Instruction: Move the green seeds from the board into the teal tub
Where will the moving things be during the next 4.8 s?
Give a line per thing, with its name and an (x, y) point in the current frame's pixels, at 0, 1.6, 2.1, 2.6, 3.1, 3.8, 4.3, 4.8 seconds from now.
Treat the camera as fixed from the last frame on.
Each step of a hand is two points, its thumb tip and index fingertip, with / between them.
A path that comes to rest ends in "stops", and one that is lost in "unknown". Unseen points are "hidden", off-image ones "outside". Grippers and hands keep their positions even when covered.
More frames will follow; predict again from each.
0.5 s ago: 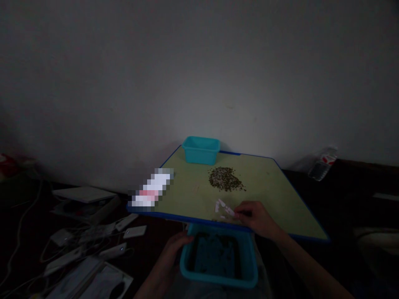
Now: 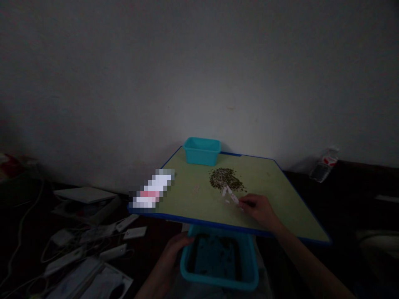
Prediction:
small clear plastic scraper: (231, 197) (227, 183) (238, 183) (237, 185) (235, 187) stops
right hand: (242, 205)/(238, 205) (237, 189)/(233, 189) (247, 186)/(244, 186) (247, 189)/(243, 190) (245, 191)/(242, 191) stops

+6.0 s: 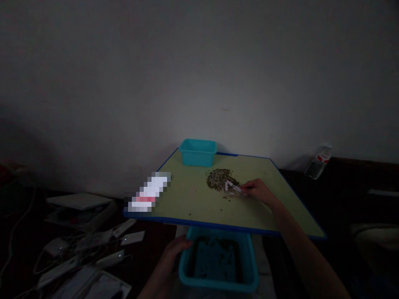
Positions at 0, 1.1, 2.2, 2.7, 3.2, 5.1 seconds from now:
small clear plastic scraper: (233, 189) (239, 186) (236, 191) (236, 191) (234, 191) (238, 199)
left hand: (195, 240)/(202, 235) (192, 240)/(195, 237) (194, 242)/(200, 236) (194, 242)/(201, 238) (194, 242)/(198, 238) (191, 240)/(194, 237)
right hand: (243, 190)/(240, 190) (250, 188)/(247, 188) (248, 192)/(245, 193) (247, 192)/(245, 193) (246, 193)/(243, 193) (249, 205)/(245, 205)

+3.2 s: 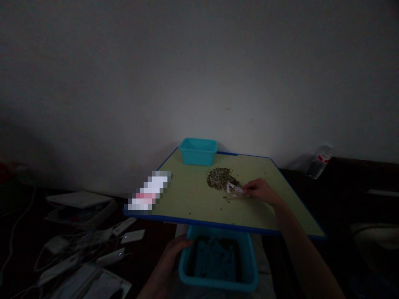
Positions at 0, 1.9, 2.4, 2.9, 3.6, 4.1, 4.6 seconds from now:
teal plastic tub: (218, 258) (217, 258) (217, 257) (216, 258) (216, 257) (216, 256) (210, 255)
small clear plastic scraper: (234, 190) (238, 198) (239, 196) (238, 193) (234, 194) (224, 207) (213, 204)
right hand: (246, 192)/(243, 192) (249, 204)/(245, 204) (250, 202)/(246, 200) (250, 200)/(245, 200) (245, 200)/(241, 200) (237, 212)/(233, 214) (226, 210)/(222, 211)

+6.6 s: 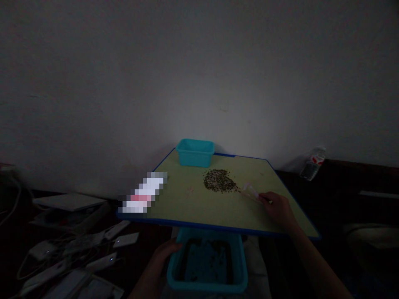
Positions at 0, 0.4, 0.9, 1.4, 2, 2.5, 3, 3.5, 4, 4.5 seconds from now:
small clear plastic scraper: (251, 191) (247, 191) (246, 191) (240, 190) (234, 190) (232, 191) (231, 190) (229, 188) (226, 189) (225, 189)
right hand: (263, 198)/(259, 196) (258, 197)/(255, 196) (258, 199)/(253, 197) (252, 198)/(247, 196) (245, 197)/(240, 196) (244, 198)/(239, 197) (243, 197)/(238, 196) (239, 195)/(235, 194) (237, 196)/(233, 194) (236, 197)/(232, 196)

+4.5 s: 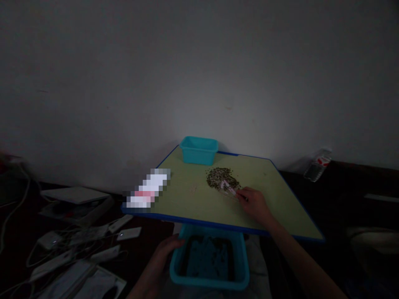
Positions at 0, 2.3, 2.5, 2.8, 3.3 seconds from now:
right hand: (239, 195)/(235, 194) (234, 193)/(230, 193) (235, 194)/(231, 193) (234, 195)/(229, 195) (231, 192)/(227, 192)

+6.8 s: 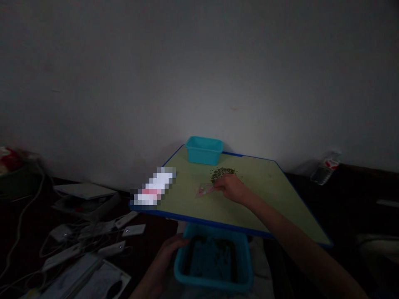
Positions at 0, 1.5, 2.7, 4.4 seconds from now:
teal plastic tub: (213, 257) (216, 258) (221, 260) (220, 260)
small clear plastic scraper: (206, 191) (230, 193) (242, 178) (237, 185)
pile of green seeds: (223, 174) (223, 174) (235, 180) (234, 180)
left hand: (189, 239)/(194, 235) (191, 238)/(197, 236) (199, 239)/(204, 236) (194, 239)/(199, 235)
right hand: (219, 188)/(216, 191) (242, 194)/(238, 194) (251, 182)/(248, 181) (246, 189)/(243, 188)

